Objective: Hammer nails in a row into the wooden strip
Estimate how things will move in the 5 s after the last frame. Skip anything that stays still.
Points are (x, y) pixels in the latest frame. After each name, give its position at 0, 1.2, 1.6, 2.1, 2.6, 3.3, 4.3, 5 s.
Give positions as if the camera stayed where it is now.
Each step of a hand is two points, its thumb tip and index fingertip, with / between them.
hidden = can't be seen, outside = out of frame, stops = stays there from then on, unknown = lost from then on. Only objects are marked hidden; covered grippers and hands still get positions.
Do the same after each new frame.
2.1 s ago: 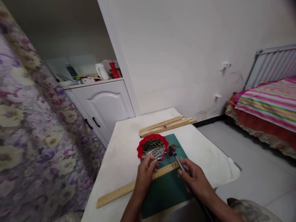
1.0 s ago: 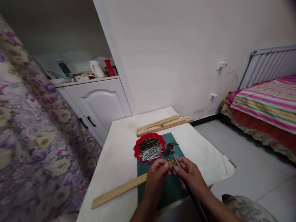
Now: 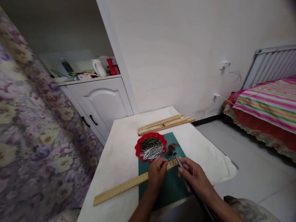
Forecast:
claw hammer: (179, 163) (181, 163) (183, 161) (181, 160) (180, 161) (182, 158) (189, 158) (188, 171)
wooden strip with a row of nails: (137, 181) (137, 181) (144, 181) stops
left hand: (166, 163)/(168, 165) (163, 170)/(165, 165) (166, 172)/(170, 168) (151, 156)/(153, 154) (149, 154)/(152, 155) (167, 165)/(168, 170) (172, 164)/(173, 168) (173, 165)/(175, 168)
right hand: (178, 168)/(176, 165) (180, 168)/(177, 163) (181, 165)/(179, 161) (180, 165)/(177, 162) (178, 165)/(177, 162) (177, 161)/(177, 158) (187, 160)/(185, 158) (188, 177)/(184, 172)

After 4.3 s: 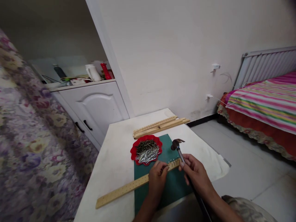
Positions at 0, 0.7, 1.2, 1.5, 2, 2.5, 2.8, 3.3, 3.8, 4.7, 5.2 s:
claw hammer: (182, 160) (182, 172) (181, 175) (181, 174) (178, 166) (175, 166) (176, 166) (174, 161) (179, 162) stops
metal nail: hidden hidden hidden hidden hidden hidden hidden (157, 155) (173, 170) (165, 164) (166, 164)
left hand: (167, 167)/(169, 170) (169, 167)/(170, 170) (168, 168)/(170, 172) (168, 168)/(171, 171) (148, 161)/(151, 161) (144, 157)/(145, 159) (144, 158)/(145, 159) (155, 160)/(158, 161) (172, 172)/(171, 168) (164, 163)/(166, 167) (165, 164)/(167, 167)
right hand: (180, 161)/(179, 160) (182, 178)/(178, 173) (183, 183)/(179, 178) (182, 183)/(178, 177) (178, 173)/(174, 167) (175, 172)/(171, 169) (174, 171)/(172, 169) (170, 167)/(170, 164) (176, 166)/(176, 162) stops

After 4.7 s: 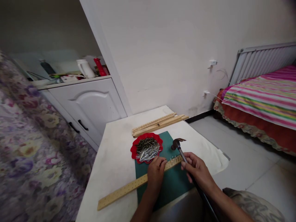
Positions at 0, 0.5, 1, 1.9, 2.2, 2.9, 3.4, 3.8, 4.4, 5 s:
claw hammer: (184, 158) (183, 158) (178, 167) (178, 165) (176, 166) (176, 166) (176, 164) (181, 160) stops
metal nail: hidden hidden hidden hidden hidden hidden hidden (177, 169) (168, 164) (167, 164)
left hand: (165, 160)/(167, 164) (166, 161)/(168, 164) (167, 161)/(168, 165) (149, 161)/(151, 161) (140, 158)/(141, 159) (141, 158)/(141, 159) (155, 161)/(158, 162) (177, 172)/(178, 175) (168, 164)/(169, 166) (167, 165)/(169, 168)
right hand: (181, 161)/(181, 159) (181, 163)/(180, 160) (180, 177)/(175, 170) (178, 173)/(173, 164) (177, 174)/(171, 165) (177, 175)/(171, 167) (176, 172)/(172, 166) (177, 167)/(177, 162) (178, 164)/(178, 162) (181, 165)/(179, 162)

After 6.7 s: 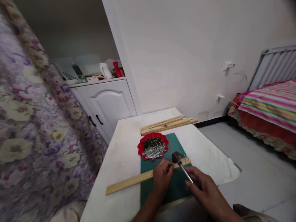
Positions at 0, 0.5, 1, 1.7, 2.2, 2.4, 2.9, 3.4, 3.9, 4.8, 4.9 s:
claw hammer: (185, 171) (182, 175) (183, 170) (181, 167) (181, 163) (184, 160) (183, 161) (183, 161) (183, 164) (178, 173) (178, 173)
metal nail: hidden hidden hidden hidden (163, 157) (175, 168) (178, 169) (167, 164) stops
left hand: (171, 167)/(173, 168) (169, 169)/(171, 170) (166, 165)/(168, 166) (153, 154)/(155, 155) (160, 159)/(159, 159) (172, 169)/(170, 168) (175, 169)/(174, 168) (166, 163)/(168, 166) stops
right hand: (187, 182)/(181, 172) (185, 186)/(178, 178) (184, 179)/(178, 169) (180, 175)/(176, 168) (178, 169)/(177, 164) (180, 165)/(180, 161) (179, 165)/(180, 162) (181, 165)/(181, 163) (180, 166)/(180, 165) (180, 182)/(175, 176) (180, 183)/(175, 174)

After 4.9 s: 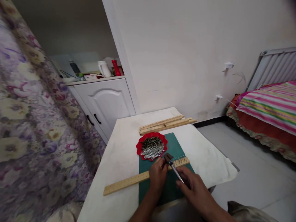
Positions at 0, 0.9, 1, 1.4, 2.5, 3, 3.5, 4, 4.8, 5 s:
claw hammer: (177, 173) (192, 159) (191, 158) (186, 161) (182, 162) (181, 162) (180, 162) stops
left hand: (165, 164)/(168, 165) (162, 169)/(166, 166) (163, 169)/(167, 165) (152, 159)/(154, 158) (146, 153)/(148, 154) (147, 153)/(149, 154) (148, 152)/(150, 150) (149, 151)/(151, 153) (168, 165)/(167, 169) (171, 166)/(170, 167)
right hand: (179, 183)/(173, 174) (190, 163)/(188, 157) (190, 162)/(188, 156) (185, 166)/(183, 159) (180, 168)/(179, 163) (180, 168)/(178, 162) (178, 169)/(177, 162) (178, 168)/(176, 163) (176, 165)/(177, 160) (175, 166)/(177, 162)

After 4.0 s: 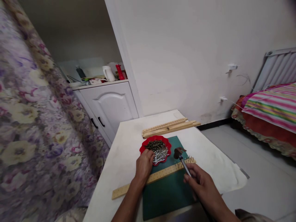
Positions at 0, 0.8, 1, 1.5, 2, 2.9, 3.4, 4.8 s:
claw hammer: (186, 167) (186, 166) (185, 165) (192, 163) (192, 164) (189, 177) (187, 178) (184, 174)
metal nail: hidden (178, 172) (178, 171) (171, 165) (175, 166) (176, 167) (175, 168) hidden
left hand: (153, 155)/(155, 157) (174, 171)/(173, 174) (176, 171)/(176, 173) (172, 166)/(172, 167) (175, 167)/(176, 168) (174, 168)/(176, 170) (174, 169)/(176, 171) (146, 159)/(148, 161)
right hand: (184, 174)/(182, 168) (181, 171)/(183, 166) (181, 172)/(182, 167) (189, 166)/(189, 164) (190, 168)/(189, 166) (190, 187)/(184, 178) (189, 188)/(183, 180) (184, 184)/(179, 175)

